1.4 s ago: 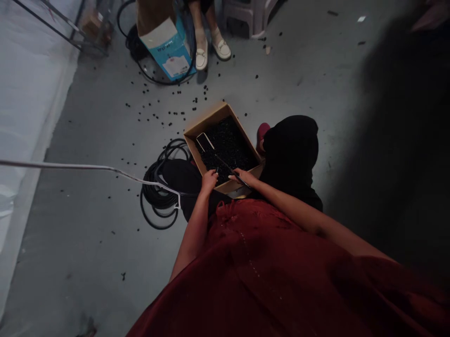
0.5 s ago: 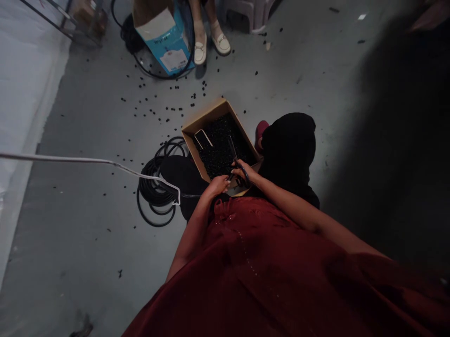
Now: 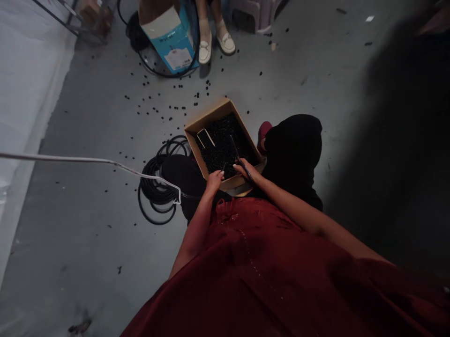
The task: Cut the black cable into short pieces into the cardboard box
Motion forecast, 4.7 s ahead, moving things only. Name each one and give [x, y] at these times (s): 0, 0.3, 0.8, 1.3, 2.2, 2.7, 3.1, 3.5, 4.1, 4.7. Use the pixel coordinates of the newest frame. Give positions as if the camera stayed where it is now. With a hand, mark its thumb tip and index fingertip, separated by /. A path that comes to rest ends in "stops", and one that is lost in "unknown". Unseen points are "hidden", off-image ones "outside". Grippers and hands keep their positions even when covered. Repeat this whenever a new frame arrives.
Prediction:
large black scissors: [239, 161] [233, 172] stops
right hand: [233, 167]/[235, 163] [228, 179]/[232, 173] [227, 182]/[232, 176] [227, 181]/[231, 176] [228, 179]/[234, 176] [235, 180]/[237, 177] [235, 180]/[237, 177] [229, 177]/[234, 175] stops

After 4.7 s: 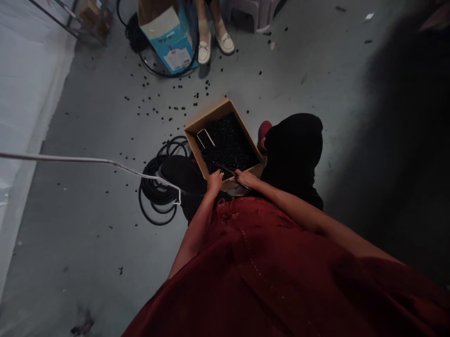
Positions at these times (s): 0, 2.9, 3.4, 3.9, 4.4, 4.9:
large black scissors: [234, 173] hidden hidden [205, 105] [205, 116] [203, 118]
coiled black cable: [157, 182] hidden hidden [149, 153] [150, 137] hidden

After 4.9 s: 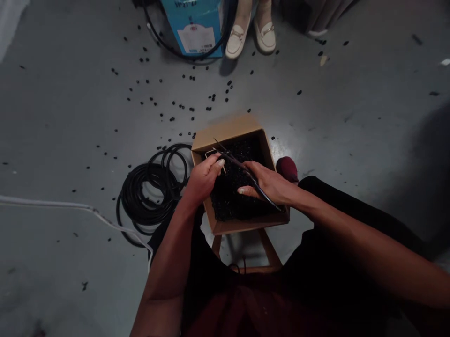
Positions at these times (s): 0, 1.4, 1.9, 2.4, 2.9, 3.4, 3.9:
large black scissors: [246, 172] [242, 200] [262, 160] [258, 159] [254, 167] [250, 164] [285, 128]
coiled black cable: hidden [171, 188] [167, 191] [166, 186] [165, 186] [160, 186] [149, 186]
right hand: [238, 190]/[238, 170] [232, 202]/[239, 205] [248, 150]/[251, 156] [245, 151]/[247, 157] [244, 160]/[243, 165] [240, 160]/[240, 165] [268, 124]/[266, 129]

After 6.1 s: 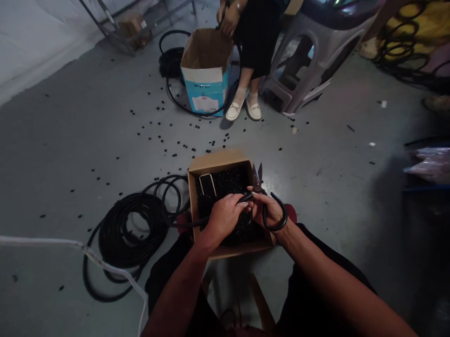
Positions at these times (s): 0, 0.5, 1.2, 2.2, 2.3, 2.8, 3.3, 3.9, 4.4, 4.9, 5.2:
large black scissors: [260, 194] [253, 195] [249, 205] [244, 213] [243, 215] [242, 223] [251, 209] [254, 210] [252, 214] [250, 222] [255, 218]
coiled black cable: [150, 225] [152, 226] [161, 226] [163, 225] [163, 224] [166, 225] [169, 225] [174, 225] stops
left hand: [244, 202]/[247, 201] [227, 189]/[229, 180] [229, 190]/[230, 183] [230, 199]/[229, 201] [229, 202]/[228, 203] [227, 211]/[223, 213] [234, 194]/[238, 189] [240, 195]/[241, 192] [238, 198]/[240, 202] [235, 206]/[233, 210] [239, 203]/[240, 204]
right hand: [251, 195]/[250, 189] [246, 200]/[243, 195] [240, 217]/[240, 202] [237, 218]/[239, 219] [236, 220]/[239, 222] [237, 228]/[240, 230] [244, 214]/[245, 214] [247, 221]/[246, 209] [245, 220]/[247, 218] [244, 227]/[247, 230] [246, 220]/[248, 224]

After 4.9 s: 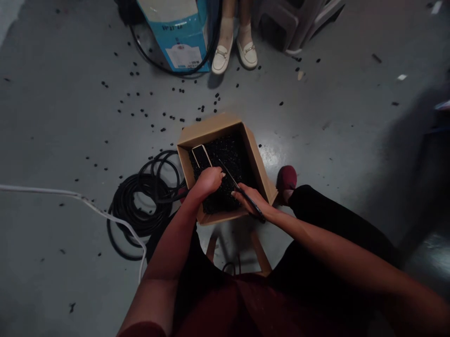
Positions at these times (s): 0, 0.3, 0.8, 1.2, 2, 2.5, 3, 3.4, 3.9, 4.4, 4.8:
large black scissors: [239, 188] [243, 184] [243, 177] [243, 180] [241, 192] [240, 193] [242, 189] [245, 179] [243, 185] [244, 185] [242, 189]
left hand: [223, 174]/[222, 179] [225, 171]/[228, 172] [226, 161]/[231, 163] [226, 167]/[227, 174] [223, 179]/[218, 183] [223, 181]/[217, 183] [222, 174]/[222, 174] [219, 168]/[223, 168] [225, 170]/[229, 170] [226, 172]/[229, 174] [225, 177]/[224, 181]
right hand: [233, 194]/[237, 196] [233, 187]/[237, 191] [233, 186]/[236, 176] [234, 192]/[239, 181] [238, 197]/[239, 197] [237, 199]/[237, 200] [237, 194]/[238, 196] [236, 184]/[236, 184] [232, 192]/[234, 181] [233, 189]/[236, 188] [234, 193]/[238, 194]

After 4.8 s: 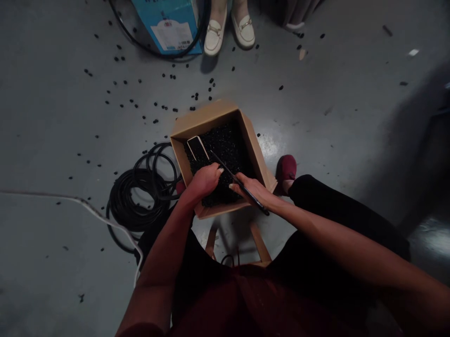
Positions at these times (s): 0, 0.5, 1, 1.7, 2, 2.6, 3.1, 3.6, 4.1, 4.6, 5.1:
large black scissors: [238, 182] [238, 185] [243, 170] [240, 175] [241, 177] [237, 187] [239, 182] [240, 174] [242, 178] [239, 184] [241, 183]
left hand: [220, 169]/[220, 174] [219, 174]/[216, 177] [218, 165]/[221, 156] [223, 164]/[226, 166] [222, 166]/[225, 171] [219, 178]/[216, 180] [221, 173]/[222, 177] [216, 163]/[221, 158] [221, 167]/[225, 172] [222, 173]/[223, 180] [224, 177]/[223, 179]
right hand: [231, 186]/[234, 187] [231, 189]/[236, 192] [234, 176]/[236, 173] [231, 185]/[235, 177] [233, 183]/[237, 181] [232, 193]/[235, 195] [233, 186]/[236, 190] [230, 184]/[233, 176] [230, 189]/[234, 177] [234, 188]/[237, 188] [237, 187]/[241, 184]

